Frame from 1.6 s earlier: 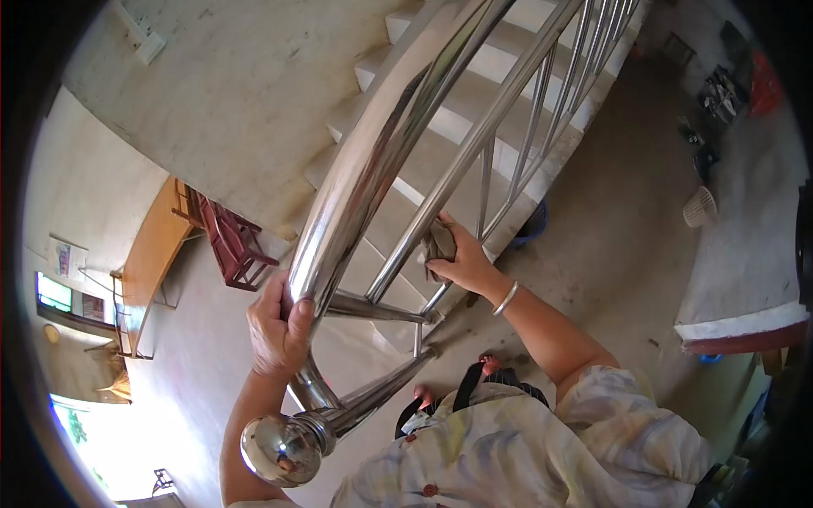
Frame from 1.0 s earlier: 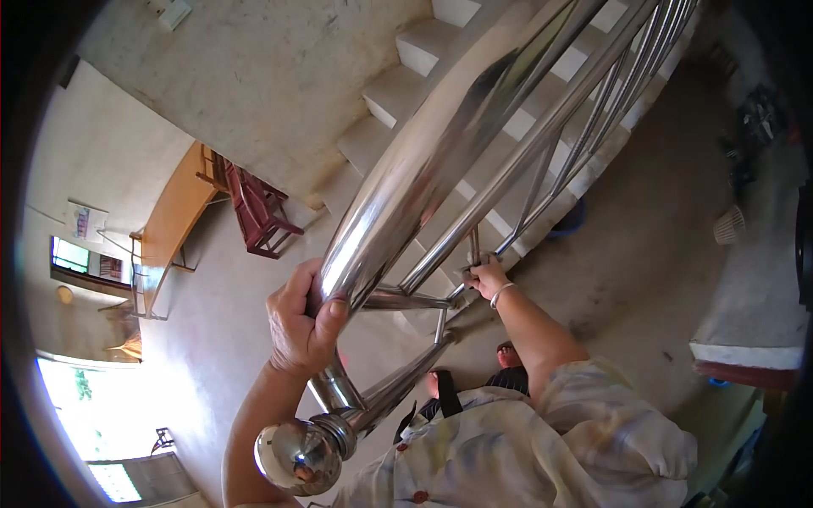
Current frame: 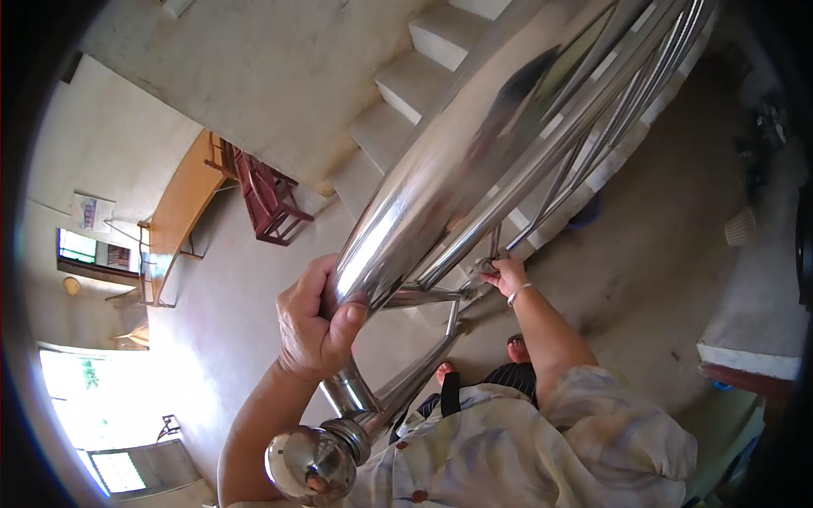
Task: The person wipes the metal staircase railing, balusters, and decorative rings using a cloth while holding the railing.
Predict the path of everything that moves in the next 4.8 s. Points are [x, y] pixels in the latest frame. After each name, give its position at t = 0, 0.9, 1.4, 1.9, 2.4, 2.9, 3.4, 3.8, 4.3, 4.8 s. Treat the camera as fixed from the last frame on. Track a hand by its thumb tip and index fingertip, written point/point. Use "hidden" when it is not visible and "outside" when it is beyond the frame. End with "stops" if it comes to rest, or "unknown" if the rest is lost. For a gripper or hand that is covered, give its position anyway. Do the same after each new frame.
gray-brown cleaning cloth: [481, 269] [450, 295] [440, 315] [439, 279] [578, 165] [476, 285] [674, 57] [616, 129] [715, 36] [591, 165]
left hand: [368, 302]/[345, 260] [369, 297]/[345, 271] [371, 295]/[348, 268] [374, 305]/[346, 275] [375, 298]/[351, 275] [374, 303]/[351, 281] [370, 302]/[351, 281] [410, 225]/[357, 126] [567, 125]/[490, 101] [578, 131]/[504, 102]
right hand: [493, 263]/[492, 251] [446, 307]/[461, 274] [440, 307]/[443, 294] [459, 308]/[445, 271] [566, 194]/[583, 173] [473, 306]/[470, 278] [636, 92]/[655, 61] [613, 167]/[617, 143] [719, 71]/[714, 46] [590, 183]/[587, 175]

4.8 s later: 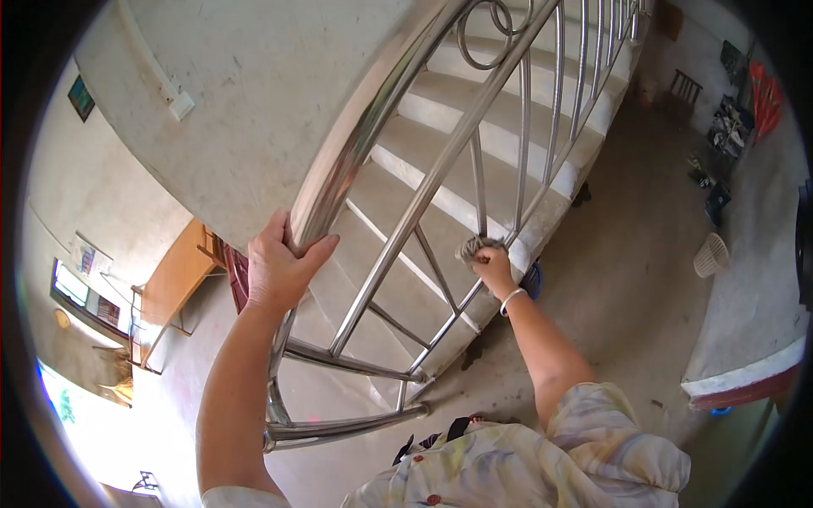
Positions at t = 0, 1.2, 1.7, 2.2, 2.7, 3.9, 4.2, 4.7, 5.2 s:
gray-brown cleaning cloth: [478, 249] [475, 272] [529, 221] [526, 218] [525, 157] [538, 222] [532, 204] [484, 272] [497, 250]
left hand: [332, 239]/[301, 232] [320, 243]/[299, 214] [322, 248]/[297, 214] [329, 240]/[298, 217] [325, 247]/[301, 227] [320, 250]/[295, 213] [317, 252]/[287, 223] [308, 257]/[287, 233] [315, 249]/[287, 228]
right hand: [478, 264]/[476, 257] [476, 282]/[473, 277] [540, 223]/[540, 217] [524, 220]/[529, 213] [545, 133]/[542, 128] [558, 215]/[551, 217] [542, 191]/[535, 198] [494, 274]/[490, 278] [500, 262]/[500, 247]

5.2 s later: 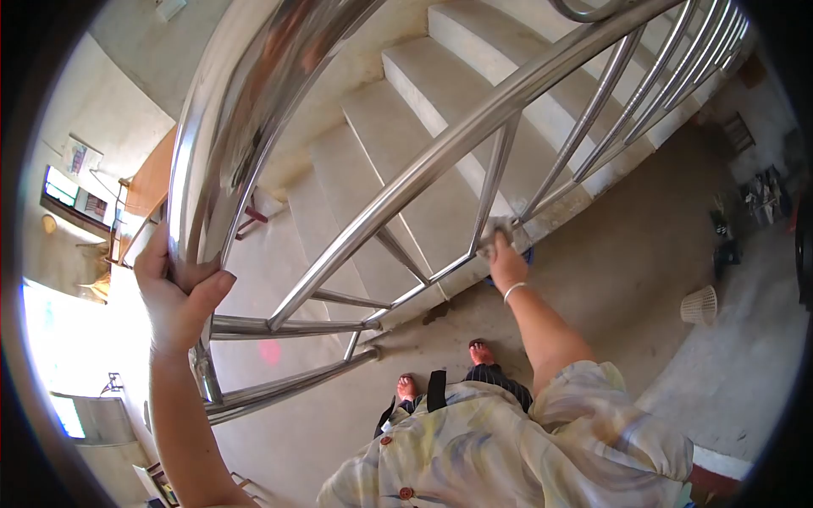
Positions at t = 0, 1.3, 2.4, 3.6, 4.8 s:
gray-brown cleaning cloth: [493, 236] [453, 265] [477, 205] [529, 159] [697, 69]
left hand: [219, 273]/[196, 224] [221, 270]/[198, 212] [230, 262]/[210, 228] [233, 259]/[203, 249] [233, 265]/[206, 251]
right hand: [493, 251]/[498, 234] [467, 259]/[466, 260] [513, 219]/[500, 191] [544, 158]/[538, 136] [692, 99]/[704, 59]

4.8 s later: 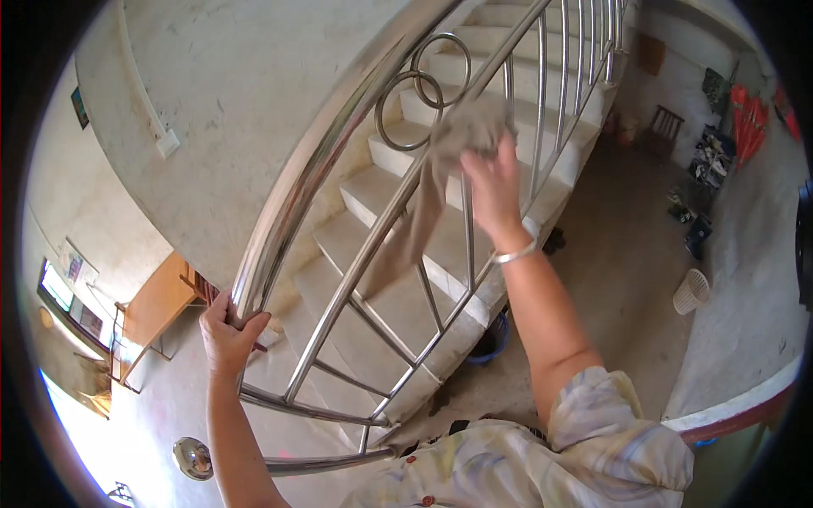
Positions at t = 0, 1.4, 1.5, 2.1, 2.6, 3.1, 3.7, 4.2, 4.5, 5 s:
gray-brown cleaning cloth: [465, 133] [472, 278] [476, 275] [516, 196] [506, 80] [500, 195] [548, 219] [487, 293] [502, 256] [500, 251]
left hand: [263, 315]/[245, 308] [249, 322]/[231, 299] [252, 321]/[232, 298] [280, 191]/[246, 171] [261, 173]/[265, 209] [247, 183]/[250, 218] [242, 183]/[248, 220] [240, 186]/[247, 218] [249, 179]/[253, 214] [243, 178]/[249, 217]
right hand: [462, 152]/[475, 121] [474, 282]/[477, 274] [481, 277]/[483, 270] [509, 202]/[510, 195] [500, 91]/[507, 75] [496, 201]/[500, 189] [555, 215]/[548, 214] [485, 280]/[480, 281] [508, 244]/[503, 242] [501, 253]/[503, 253]

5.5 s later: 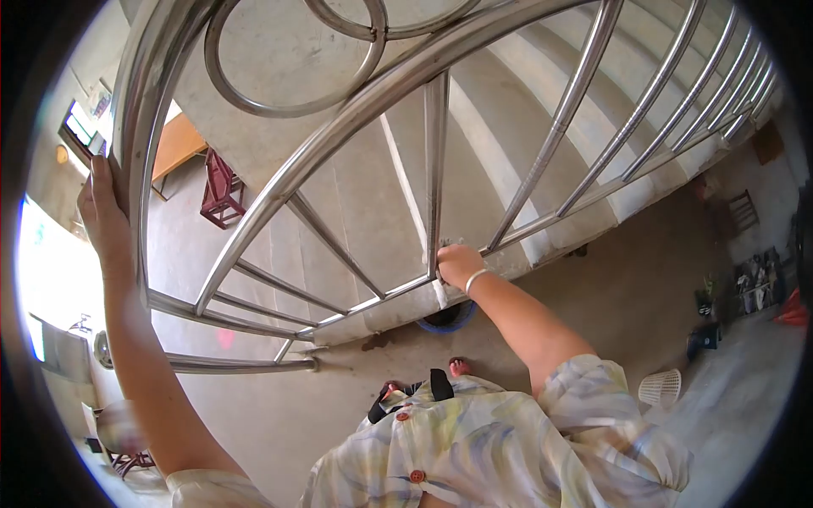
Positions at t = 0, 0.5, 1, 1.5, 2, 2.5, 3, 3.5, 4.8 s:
gray-brown cleaning cloth: [450, 251] [519, 282] [515, 228] [574, 221] [526, 247] [615, 191] [607, 177] [603, 178] [494, 232]
right hand: [444, 265]/[445, 264] [532, 269]/[528, 262] [504, 242]/[502, 241] [590, 223]/[584, 211] [546, 242]/[542, 234] [610, 196]/[616, 192] [607, 180]/[607, 179] [607, 181]/[605, 178] [505, 234]/[501, 232]

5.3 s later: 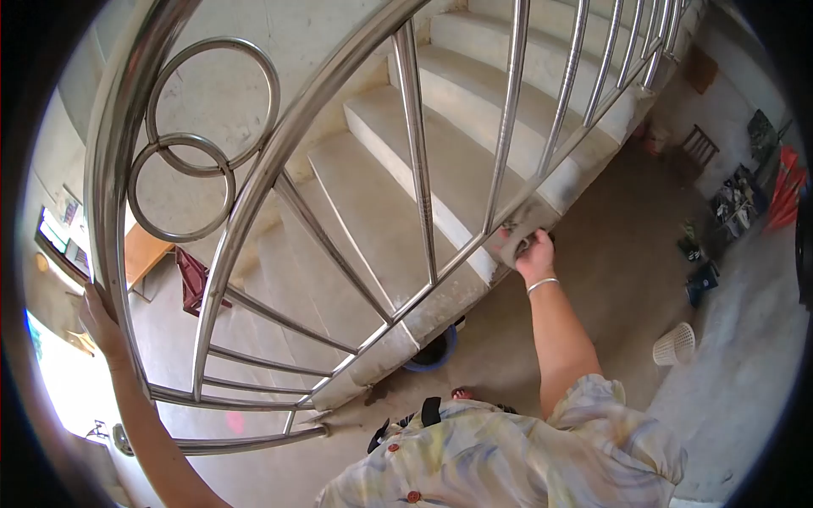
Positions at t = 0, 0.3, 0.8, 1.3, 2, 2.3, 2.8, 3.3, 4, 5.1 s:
gray-brown cleaning cloth: [525, 230] [476, 220] [530, 193] [484, 246] [526, 23] [492, 210] [508, 142] [515, 68] [508, 61] [457, 58]
right hand: [535, 227]/[520, 218] [498, 211]/[478, 214] [549, 186]/[530, 178] [500, 219]/[498, 229] [495, 38]/[514, 28] [479, 228]/[496, 222] [490, 151]/[515, 151] [490, 78]/[512, 81] [483, 65]/[469, 82] [425, 115]/[437, 63]

